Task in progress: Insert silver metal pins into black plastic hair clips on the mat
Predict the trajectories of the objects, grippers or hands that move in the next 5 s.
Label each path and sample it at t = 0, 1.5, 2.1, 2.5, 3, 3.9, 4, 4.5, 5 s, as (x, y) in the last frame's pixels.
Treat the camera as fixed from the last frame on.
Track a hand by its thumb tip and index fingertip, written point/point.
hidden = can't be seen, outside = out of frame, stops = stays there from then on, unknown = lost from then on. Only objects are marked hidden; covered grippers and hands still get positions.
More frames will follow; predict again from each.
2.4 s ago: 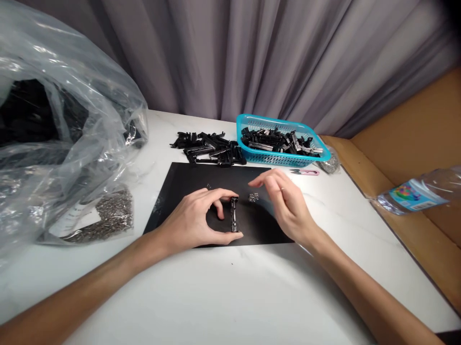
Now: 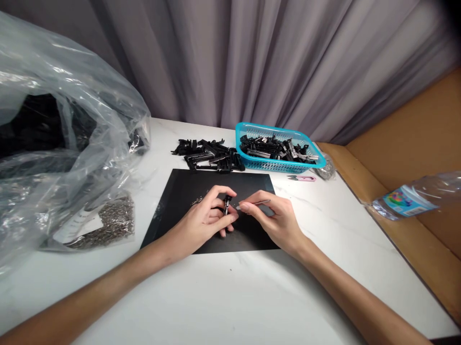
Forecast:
black plastic hair clip: (226, 206) (231, 211) (233, 214) stops
small screwdriver with metal shaft: (243, 208) (259, 198) (255, 205) (254, 202) (250, 208) (242, 225) (245, 221) (253, 199) (256, 195)
left hand: (239, 214)/(235, 199) (241, 229)/(236, 198) (242, 236)/(240, 198) stops
right hand: (244, 207)/(243, 211) (250, 197)/(249, 202) (247, 201)/(242, 203) (250, 202)/(245, 204) (245, 204)/(239, 207) (241, 209)/(232, 210) (240, 209)/(232, 209) (237, 200)/(235, 202) (231, 201)/(241, 205)

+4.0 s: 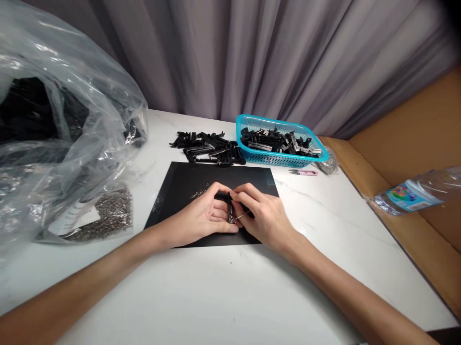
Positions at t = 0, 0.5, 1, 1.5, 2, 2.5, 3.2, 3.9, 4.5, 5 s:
small screwdriver with metal shaft: (244, 215) (252, 192) (256, 188) (254, 186) (251, 185) (254, 190) (251, 187) (251, 189) (246, 194) (245, 195)
left hand: (241, 228)/(233, 199) (240, 229)/(232, 199) (241, 231)/(235, 201) (242, 230)/(235, 202) (244, 228)/(237, 203) (243, 230)/(236, 202) (243, 229)/(234, 202) (246, 236)/(239, 205) stops
right hand: (239, 203)/(232, 203) (236, 193)/(235, 196) (230, 194)/(241, 199) (229, 195)/(240, 199) (227, 195)/(242, 199) (231, 194)/(241, 200) (234, 184)/(241, 197) (253, 182)/(249, 191) (249, 182)/(245, 195) (248, 185)/(238, 199)

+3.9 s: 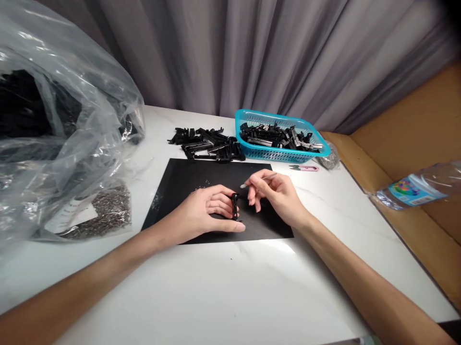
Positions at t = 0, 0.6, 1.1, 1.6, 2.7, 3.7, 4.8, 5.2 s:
black plastic hair clip: (235, 207) (234, 206) (234, 206) (234, 205) (253, 151) hidden hidden hidden
black plastic hair clip: hidden hidden hidden hidden (200, 156) (181, 156) (201, 167) (203, 171)
small screwdriver with metal shaft: (250, 185) (246, 190) (245, 191) (243, 190) hidden (202, 196) (221, 201) (232, 201)
left hand: (245, 232)/(238, 202) (245, 233)/(240, 203) (244, 233)/(241, 202) (243, 230)/(240, 204) (192, 166)/(193, 167) (175, 158)/(177, 159) (203, 172)/(204, 157) (208, 170)/(202, 155)
right hand: (252, 177)/(248, 187) (248, 178)/(245, 191) (247, 181)/(237, 195) (247, 181)/(236, 195) (260, 159)/(260, 154) (215, 189)/(195, 181) (208, 201)/(207, 189) (220, 204)/(215, 193)

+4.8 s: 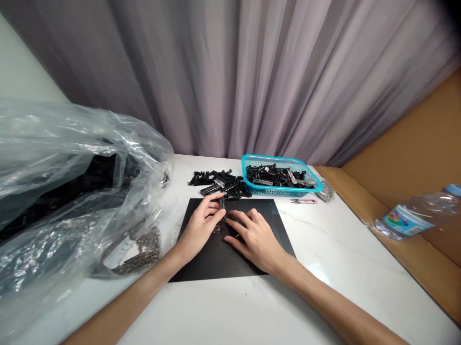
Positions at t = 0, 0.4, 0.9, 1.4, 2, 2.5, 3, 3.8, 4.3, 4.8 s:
black plastic hair clip: (222, 205) (224, 209) (225, 209) (233, 220) (239, 223) (238, 224) (241, 229) (243, 232) stops
small screwdriver with metal shaft: (238, 235) (248, 234) (261, 234) (266, 234) (270, 232) (272, 245) (264, 252) (260, 253) (270, 241) (271, 241)
left hand: (224, 210)/(223, 196) (229, 209)/(222, 196) (229, 204)/(225, 198) (234, 209)/(233, 201) (247, 239)/(241, 209) (243, 242)/(243, 208) (242, 240)/(249, 211) (241, 239)/(250, 215) (242, 242)/(255, 217) (242, 240)/(250, 217)
right hand: (228, 235)/(226, 224) (238, 237)/(233, 227) (250, 227)/(243, 226) (251, 225)/(241, 222) (252, 224)/(249, 226) (254, 233)/(250, 230) (254, 238)/(248, 245) (251, 244)/(250, 250) (252, 247)/(254, 251) (251, 248)/(252, 250)

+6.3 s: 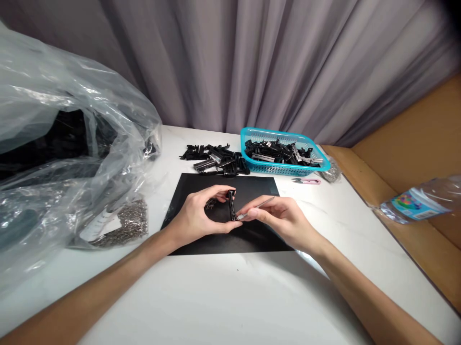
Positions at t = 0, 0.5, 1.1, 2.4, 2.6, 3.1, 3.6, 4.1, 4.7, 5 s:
small screwdriver with metal shaft: (247, 217) (245, 216) (245, 218) (243, 219) (243, 220) (260, 207) (273, 198) stops
right hand: (248, 212)/(242, 216) (247, 215)/(240, 219) (245, 216)/(238, 220) (244, 217)/(238, 221) (243, 218)/(237, 222) (271, 189)/(261, 195) (258, 200)/(254, 201) (259, 194)/(256, 193) (268, 202)/(258, 195) (266, 198)/(262, 194)

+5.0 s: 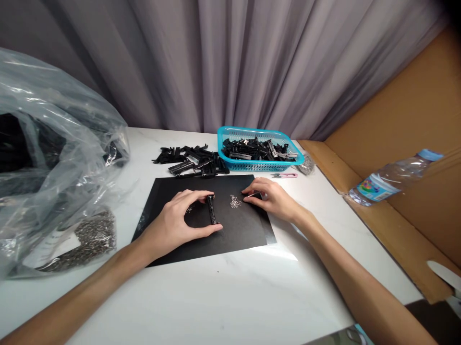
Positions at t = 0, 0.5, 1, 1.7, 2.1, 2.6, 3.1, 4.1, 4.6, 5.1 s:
black plastic hair clip: (212, 210) (213, 211) (215, 217) (217, 220) (218, 220) (218, 221) stops
small screwdriver with metal shaft: (254, 195) (252, 198) (255, 197) (241, 205) (235, 206) (239, 214) (238, 218) (230, 219) stops
left hand: (221, 226)/(214, 196) (220, 229)/(214, 196) (221, 235)/(218, 200) (223, 240)/(220, 203) (223, 240)/(221, 203) (224, 244)/(220, 205) (226, 247)/(222, 208) (226, 246)/(220, 212) (225, 245)/(222, 211) (227, 242)/(222, 214)
right hand: (246, 198)/(242, 195) (248, 202)/(239, 196) (245, 197)/(242, 197) (231, 211)/(229, 211) (231, 212)/(225, 215) (230, 208)/(223, 204) (228, 210)/(221, 210) (225, 209)/(223, 215) stops

